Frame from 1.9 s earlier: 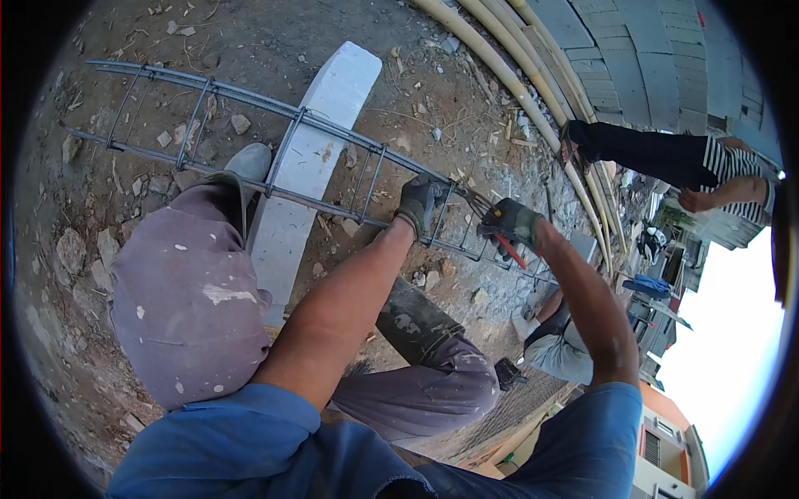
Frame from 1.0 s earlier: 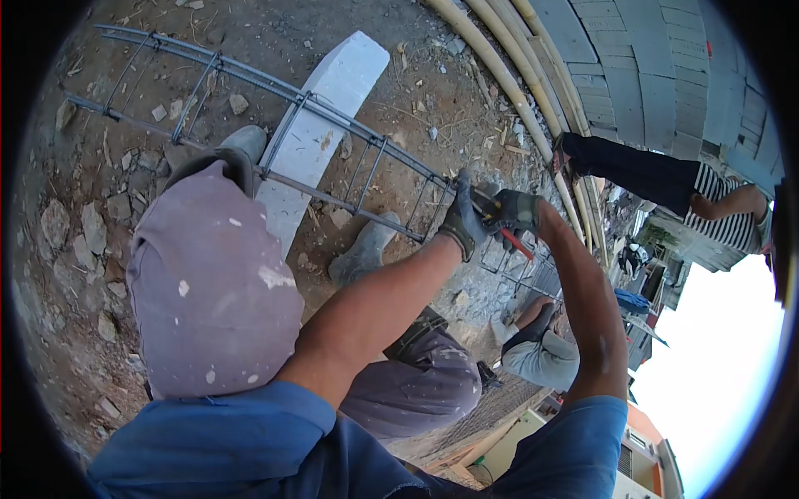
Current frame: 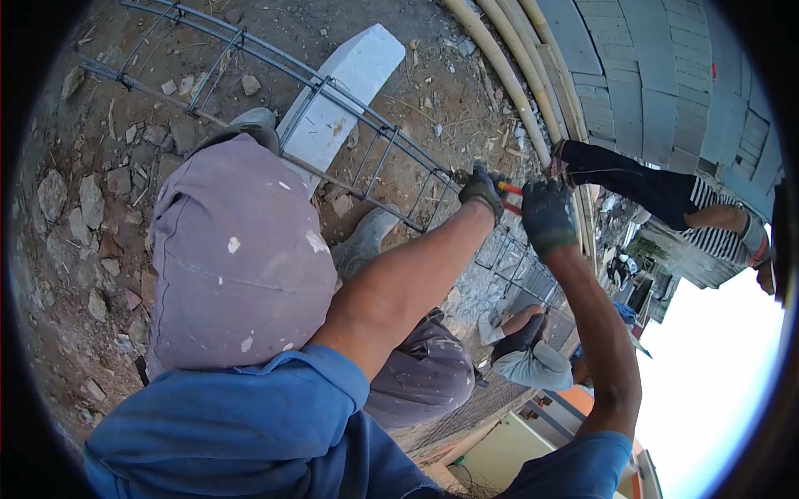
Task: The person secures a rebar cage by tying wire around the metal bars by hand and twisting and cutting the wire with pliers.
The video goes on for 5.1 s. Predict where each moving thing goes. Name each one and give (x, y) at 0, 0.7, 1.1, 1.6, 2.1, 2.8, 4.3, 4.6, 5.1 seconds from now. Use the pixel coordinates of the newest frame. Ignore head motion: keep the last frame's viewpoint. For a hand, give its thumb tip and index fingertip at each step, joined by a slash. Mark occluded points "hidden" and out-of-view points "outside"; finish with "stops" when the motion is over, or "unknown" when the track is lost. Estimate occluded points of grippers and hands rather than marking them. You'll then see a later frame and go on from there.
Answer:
red-handled pliers: (499, 192) (499, 194) (496, 190) (500, 182) (498, 188) (488, 218) (532, 395) (438, 199) (414, 200)
piece of thin tie wire: (464, 177) (465, 177) (462, 176) (463, 174) (462, 175) (468, 179) hidden (590, 244) (566, 368)
left hand: (473, 163)/(490, 174) (476, 166)/(488, 177) (476, 162)/(494, 172) (474, 159)/(496, 170) (475, 158)/(494, 168) (482, 173)/(486, 185) (671, 89)/(664, 94) (655, 213)/(637, 200) (620, 376)/(599, 326)
right hand: (529, 202)/(535, 189) (522, 214)/(534, 200) (524, 206)/(528, 196) (519, 193)/(524, 176) (522, 210)/(525, 218) (497, 236)/(487, 253) (505, 456)/(494, 437) (418, 242)/(434, 247) (419, 237)/(441, 238)

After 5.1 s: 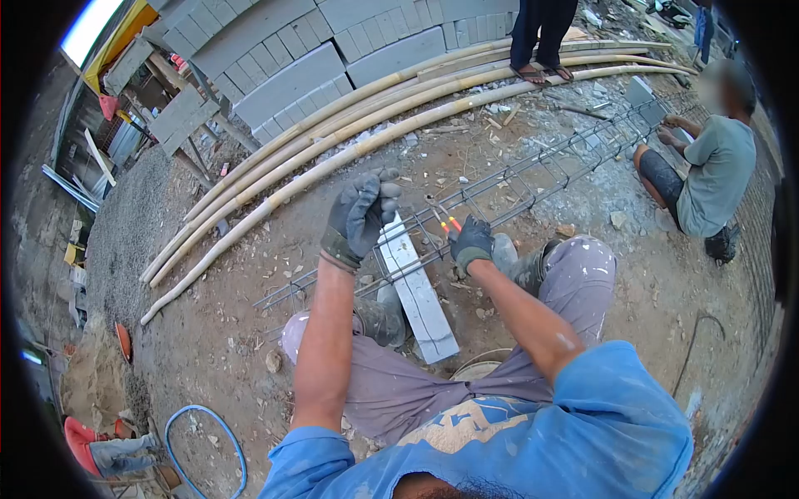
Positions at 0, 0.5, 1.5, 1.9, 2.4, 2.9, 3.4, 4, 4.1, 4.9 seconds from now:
piece of thin tie wire: (399, 193) (403, 203) (623, 386) (693, 173) (591, 226) (566, 238) (562, 241) (532, 216) (537, 212) (536, 202)
left hand: (371, 177)/(391, 172) (358, 181)/(364, 167) (632, 488)/(645, 407) (620, 250)/(605, 206) (519, 193)/(507, 198) (531, 192)/(529, 205) (532, 192)/(534, 201) (523, 195)/(518, 198) (530, 203)/(526, 204) (530, 204)/(534, 204)
right hand: (457, 231)/(469, 217) (430, 232)/(426, 232) (610, 385)/(597, 373) (699, 204)/(684, 205) (594, 225)/(588, 231) (569, 237)/(564, 241) (565, 243)/(561, 247) (541, 230)/(537, 236) (544, 222)/(540, 228) (546, 216)/(548, 212)

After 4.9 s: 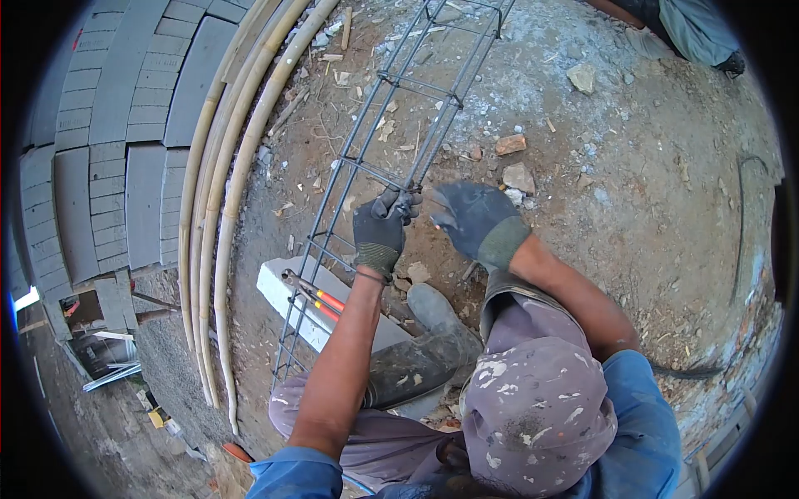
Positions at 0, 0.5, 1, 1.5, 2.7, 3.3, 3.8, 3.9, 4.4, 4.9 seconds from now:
piece of thin tie wire: (415, 187) (416, 185) (424, 193) (416, 170) (402, 191) (395, 193) (401, 187) (412, 185) (403, 189) (399, 182)
left hand: (404, 200)/(413, 191) (398, 191)/(407, 194) (394, 175)/(408, 185) (391, 182)/(405, 178) (391, 189)/(400, 189) (401, 180)/(404, 193) stops
right hand: (439, 218)/(441, 202) (418, 184)/(419, 180) (423, 175)/(426, 173) (417, 167)/(430, 161) (428, 221)/(417, 198) (412, 212)/(412, 200) (413, 173)/(405, 169) (429, 176)/(426, 178) (407, 218)/(419, 219) (310, 311)/(303, 288)

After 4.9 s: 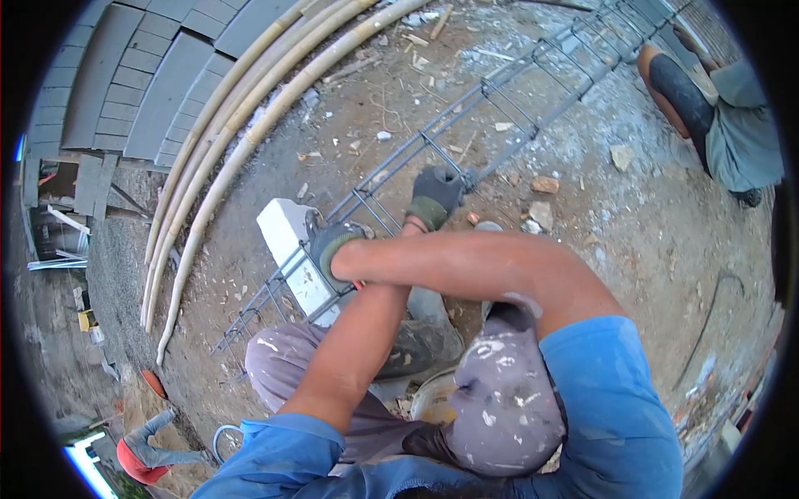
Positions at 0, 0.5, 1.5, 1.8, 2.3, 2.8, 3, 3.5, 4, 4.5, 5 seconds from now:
red-handled pliers: (332, 249) (501, 133) (528, 213) (524, 210) (521, 207) (523, 229) (520, 233) (514, 235) (516, 231) (520, 226) (528, 234)
left hand: (470, 175)/(463, 190) (460, 184)/(462, 181) (460, 172)/(462, 189) (460, 173)/(461, 187) (459, 173)/(458, 186) (463, 170)/(456, 178) (466, 173)/(457, 181) (463, 173)/(460, 186) (464, 176)/(456, 182) (459, 172)/(454, 177) (457, 168)/(461, 180)
right hand: (325, 261)/(325, 236) (481, 119)/(464, 119) (542, 232)/(529, 182) (538, 229)/(527, 185) (537, 225)/(538, 204) (512, 245)/(522, 249) (504, 244)/(515, 247) (507, 260)/(517, 259) (524, 244)/(525, 260) (524, 262)/(542, 264) (531, 261)/(548, 274)

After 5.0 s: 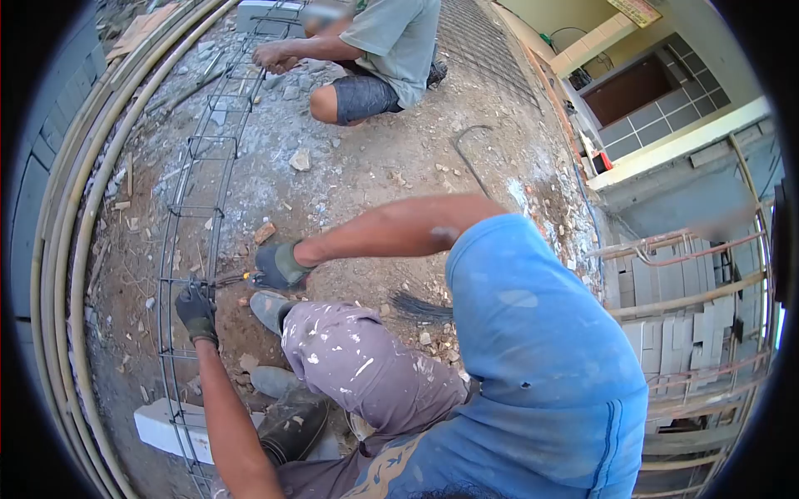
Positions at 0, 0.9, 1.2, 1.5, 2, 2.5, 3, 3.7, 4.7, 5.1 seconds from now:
red-handled pliers: (247, 277) (239, 291) (224, 286) (248, 359) (294, 465) (315, 480) (185, 381) (202, 380) stops
piece of thin tie wire: (208, 287) (195, 292) (183, 297) outside hidden hidden hidden outside (362, 452) (203, 357)
left hand: (194, 281)/(204, 286) (206, 297)/(206, 295) (171, 323)/(158, 274) outside/(111, 452) (288, 454)/(283, 439) (188, 458)/(188, 451) (160, 495)/(152, 484) outside/(156, 495) (339, 474)/(312, 474) (174, 364)/(186, 364)
right hand: (263, 288)/(284, 284) (271, 303)/(276, 294) (270, 332)/(275, 310) (388, 466)/(366, 434) outside outside (191, 403)/(176, 385) outside (407, 442)/(401, 452) (370, 438)/(301, 415)

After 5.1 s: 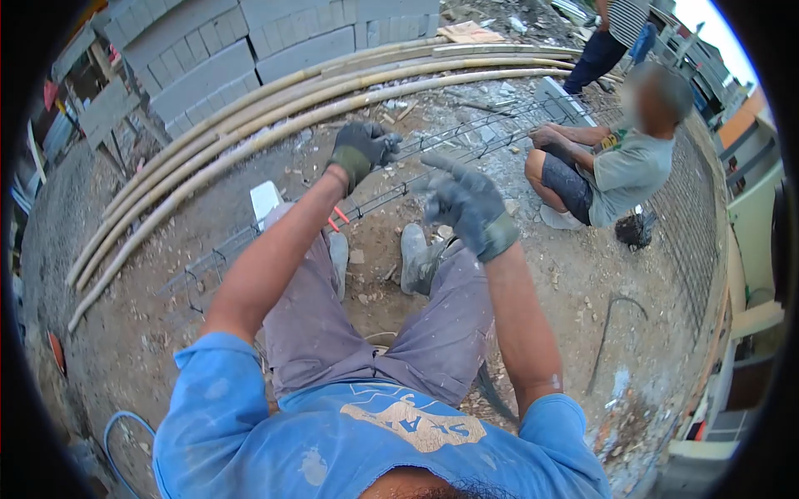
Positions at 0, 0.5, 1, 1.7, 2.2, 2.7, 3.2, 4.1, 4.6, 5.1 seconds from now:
piece of thin tie wire: (406, 150) (385, 147) (383, 168) (380, 158) (383, 160) (379, 156) (379, 151) (377, 154) (373, 147) (372, 148)
left hand: (397, 135)/(396, 145) (380, 157)/(382, 159) (372, 181)/(377, 184) (372, 159)/(379, 159) (374, 157)/(378, 159) (376, 159)/(379, 160) (379, 158)/(377, 157) (377, 158)/(379, 166) stops
right hand: (442, 177)/(431, 161) (391, 134)/(393, 134) (389, 154)/(389, 154) (392, 158)/(382, 153) (389, 148)/(379, 144) (376, 150)/(379, 148) (377, 147)/(379, 148) (388, 162)/(388, 160) (382, 156)/(376, 142) (383, 159)/(378, 156)

